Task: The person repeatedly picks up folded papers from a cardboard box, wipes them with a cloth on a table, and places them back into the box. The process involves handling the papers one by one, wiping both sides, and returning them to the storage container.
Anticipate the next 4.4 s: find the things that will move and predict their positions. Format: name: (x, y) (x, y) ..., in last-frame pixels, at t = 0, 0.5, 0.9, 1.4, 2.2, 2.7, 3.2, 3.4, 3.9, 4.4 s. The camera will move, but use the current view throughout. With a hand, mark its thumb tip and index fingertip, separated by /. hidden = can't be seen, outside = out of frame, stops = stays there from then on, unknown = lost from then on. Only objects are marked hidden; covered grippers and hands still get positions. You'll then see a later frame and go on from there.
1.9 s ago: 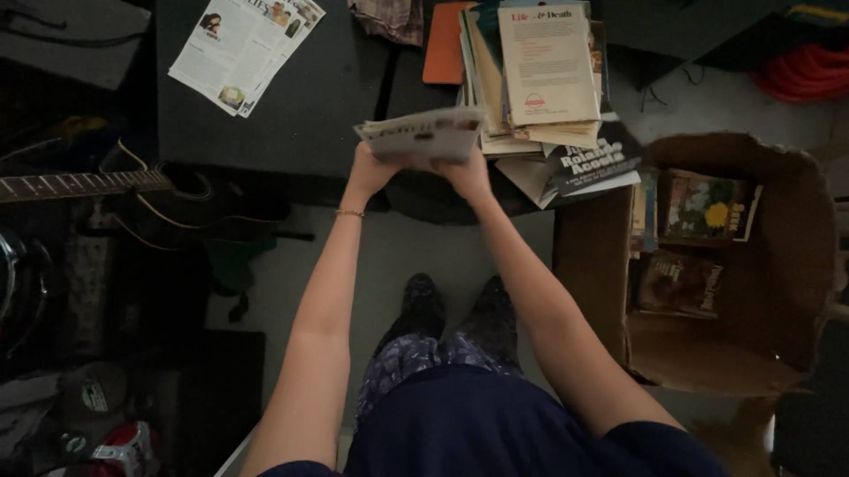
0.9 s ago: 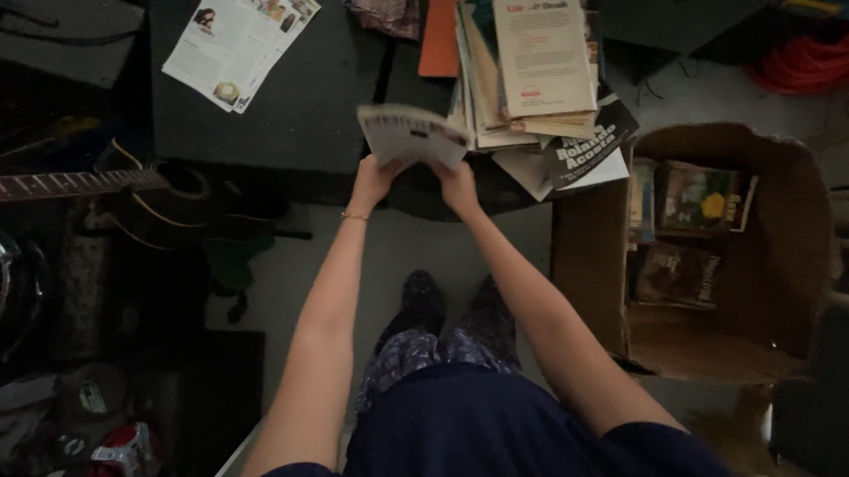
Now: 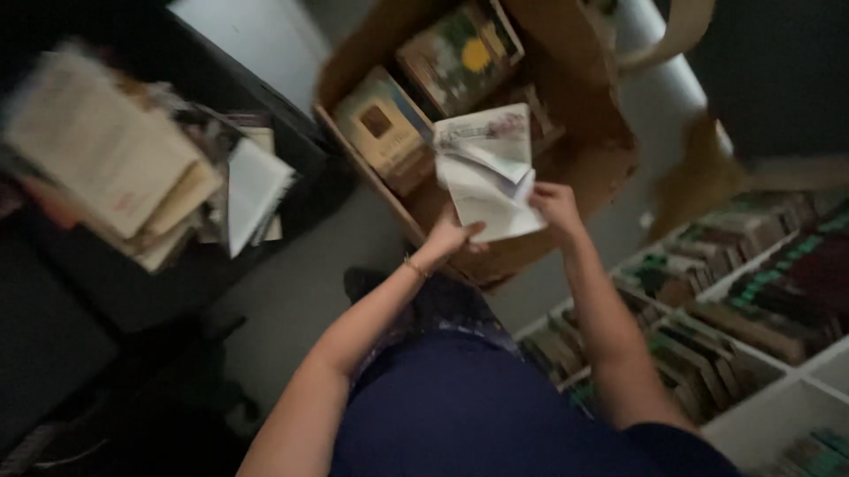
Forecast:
white Families newsletter with small dark portrait: (487, 172) (468, 185) (469, 183) (474, 181) hidden hidden hidden hidden hidden hidden
white Families newsletter with woman's photo: outside outside outside outside outside (25, 262) (60, 242) (62, 241) (56, 245) (72, 239)
plaid cloth: outside outside outside outside outside (37, 120) outside (73, 311) (94, 314) (84, 65)
left hand: (486, 232)/(475, 215) (484, 228)/(469, 214) (475, 224)/(479, 209) (483, 232)/(493, 224) (62, 266)/(8, 268) (118, 273)/(71, 271) (124, 276)/(64, 306) (130, 283)/(69, 323) (133, 285)/(74, 322) (90, 229)/(23, 196)
right hand: (524, 201)/(524, 194) (493, 201)/(499, 198) (494, 193)/(500, 192) (535, 134)/(538, 126) (36, 159)/outside (88, 129)/(55, 113) outside (99, 293)/(74, 303) (138, 297)/(82, 314) (63, 38)/(94, 42)

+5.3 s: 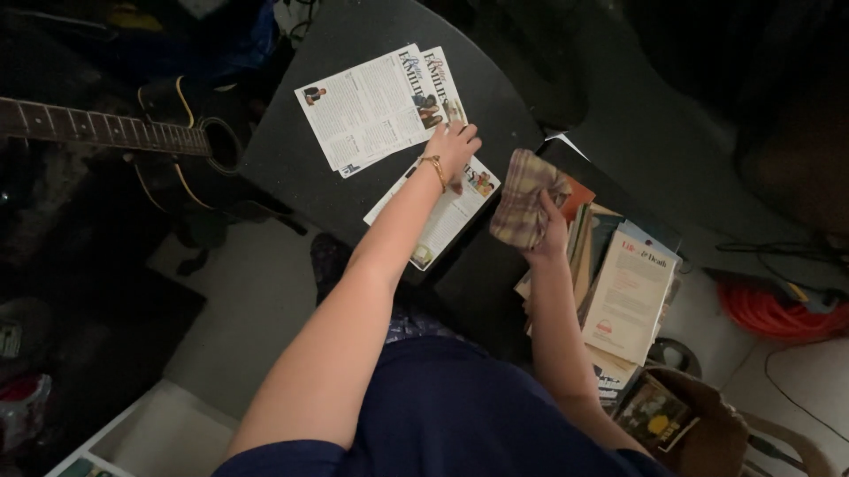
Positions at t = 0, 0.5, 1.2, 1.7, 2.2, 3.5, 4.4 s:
white Families newsletter with woman's photo: (435, 208) (460, 182) (425, 200) (430, 189) (451, 240) (372, 183) (411, 220)
plaid cloth: (528, 199) (553, 216) (488, 145) (510, 155) (399, 218) (523, 180) (409, 205)
left hand: (454, 171)/(474, 144) (459, 147)/(459, 137) (394, 231)/(386, 231) (392, 218)/(391, 213) (405, 260)/(410, 255) (421, 190)/(424, 178) (364, 224)/(345, 201)
right hand: (547, 188)/(525, 183) (575, 202)/(571, 200) (476, 160)/(473, 136) (508, 174)/(501, 163) (414, 226)/(410, 212) (522, 188)/(520, 197) (410, 224)/(401, 192)

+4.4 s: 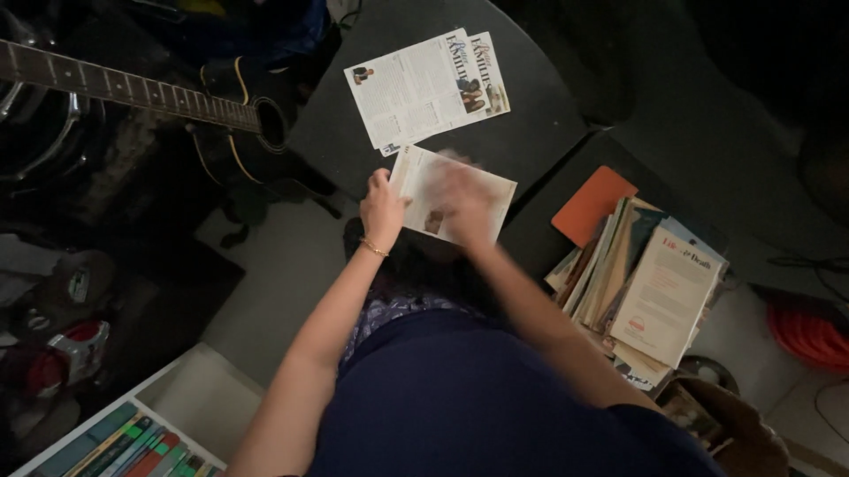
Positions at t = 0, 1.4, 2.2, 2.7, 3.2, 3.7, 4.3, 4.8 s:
white Families newsletter with woman's photo: (451, 196) (503, 200) (445, 213) (506, 345) outside outside (566, 445) (560, 442)
plaid cloth: (448, 186) (495, 189) (487, 146) (527, 159) stops
left hand: (403, 203)/(387, 178) (459, 176)/(457, 167) (436, 260)/(442, 253) (462, 313)/(472, 303) (481, 440)/(493, 441) (572, 476)/outside (595, 446)/(604, 445) (595, 445)/(604, 447)
right hand: (447, 205)/(442, 173) (495, 218)/(491, 213) (487, 165)/(491, 130) (511, 212)/(495, 207) (542, 414)/(540, 408) outside (524, 417)/(519, 418) (522, 420)/(514, 427)

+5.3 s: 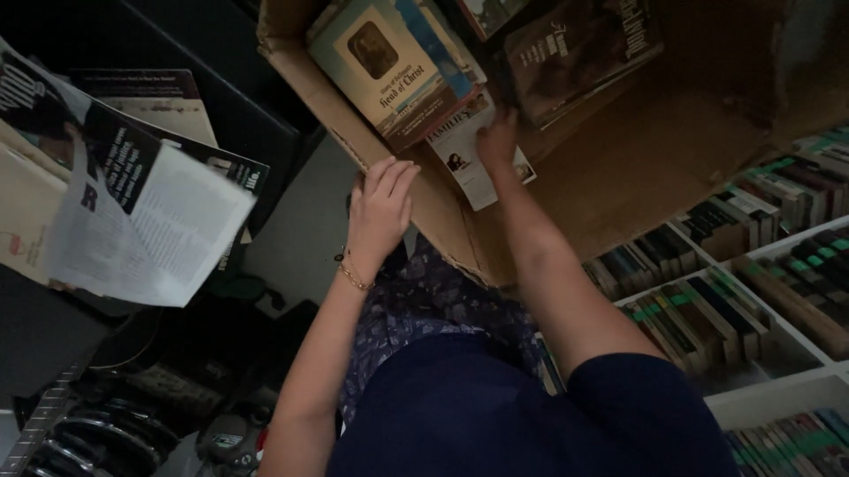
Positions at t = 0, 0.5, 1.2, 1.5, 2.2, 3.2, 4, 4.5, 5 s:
white Families newsletter with woman's photo: (478, 152) (421, 219) hidden hidden hidden hidden hidden hidden hidden
white Families newsletter with blue title and family photo: outside outside outside outside outside (38, 318) (77, 259) (32, 293) (28, 305)
plaid cloth: outside outside outside outside outside (79, 321) outside (71, 338) (52, 354)
left hand: (405, 186)/(418, 165) (385, 254)/(390, 236) outside (40, 299)/outside (50, 324)/(8, 321) (138, 337)/(123, 326) (24, 251)/(13, 243) (131, 320)/(142, 317) (114, 330)/(116, 321)
right hand: (483, 123)/(502, 106) (474, 124)/(477, 111) outside outside outside (102, 314)/(39, 307) (4, 206)/outside (90, 332)/(45, 340) (38, 341)/(20, 340)

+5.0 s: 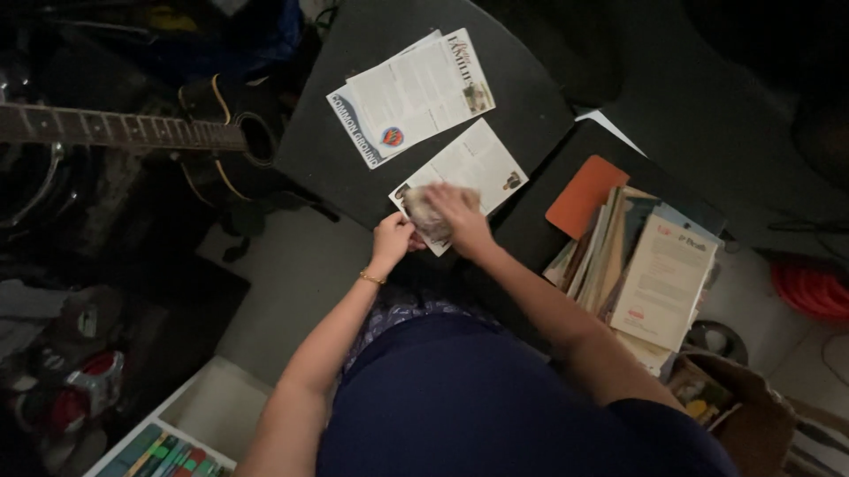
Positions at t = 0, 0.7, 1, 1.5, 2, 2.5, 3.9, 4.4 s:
white Families newsletter with blue title and family photo: (459, 184) (443, 188) (445, 203) (439, 199) (451, 205) (451, 206) (436, 190) (488, 184)
plaid cloth: (432, 211) (495, 140) (441, 168) (478, 171) (544, 187) (544, 177) (479, 177) (444, 142)
left hand: (414, 228)/(417, 224) (431, 242)/(435, 238) (423, 256)/(433, 252) (425, 260)/(434, 254) (459, 181)/(474, 130) (463, 182)/(471, 146) (400, 202)/(387, 194) (483, 252)/(500, 242)
right hand: (446, 203)/(433, 182) (486, 166)/(481, 171) (439, 169)/(428, 159) (469, 185)/(471, 164) (546, 186)/(553, 183) (550, 172)/(554, 173) (480, 184)/(477, 160) (588, 194)/(535, 159)

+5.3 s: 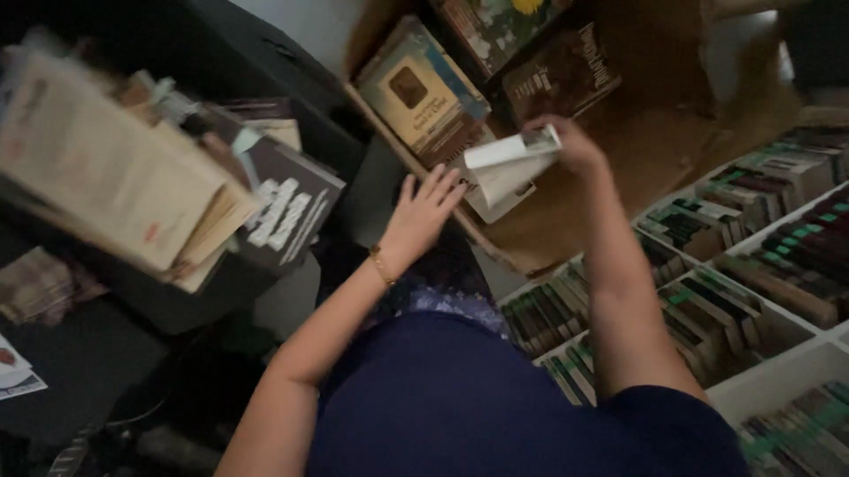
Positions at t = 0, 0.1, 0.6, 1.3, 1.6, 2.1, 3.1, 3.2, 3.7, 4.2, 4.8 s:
white Families newsletter with blue title and family photo: (512, 159) (523, 170) (496, 181) (506, 161) (499, 158) hidden hidden hidden hidden hidden hidden
white Families newsletter with red round logo: (11, 360) (11, 360) (11, 360) (11, 360) (11, 360) (11, 360) (67, 274) (78, 273) (138, 269) (119, 269) (200, 251)
plaid cloth: (42, 286) (42, 286) (42, 286) (42, 286) (42, 286) (215, 125) outside outside (185, 107) (210, 91) (313, 100)
left hand: (442, 211)/(463, 186) (447, 203)/(467, 177) (455, 193)/(474, 172) (463, 195)/(488, 176) (453, 202)/(469, 199) (144, 249)/(116, 239) (175, 259)/(174, 262) (191, 261)/(189, 261) (248, 269)/(236, 254) (242, 273)/(228, 256) (200, 191)/(173, 164)
right hand: (529, 146)/(529, 130) (529, 160)/(536, 151) (506, 163)/(511, 156) (525, 139)/(524, 146) (482, 48)/(469, 37) (150, 218)/(103, 175) (195, 55)/(166, 34) (180, 57)/(157, 50) (74, 212)/(43, 209) (152, 164)/(116, 130) (239, 146)/(245, 137)

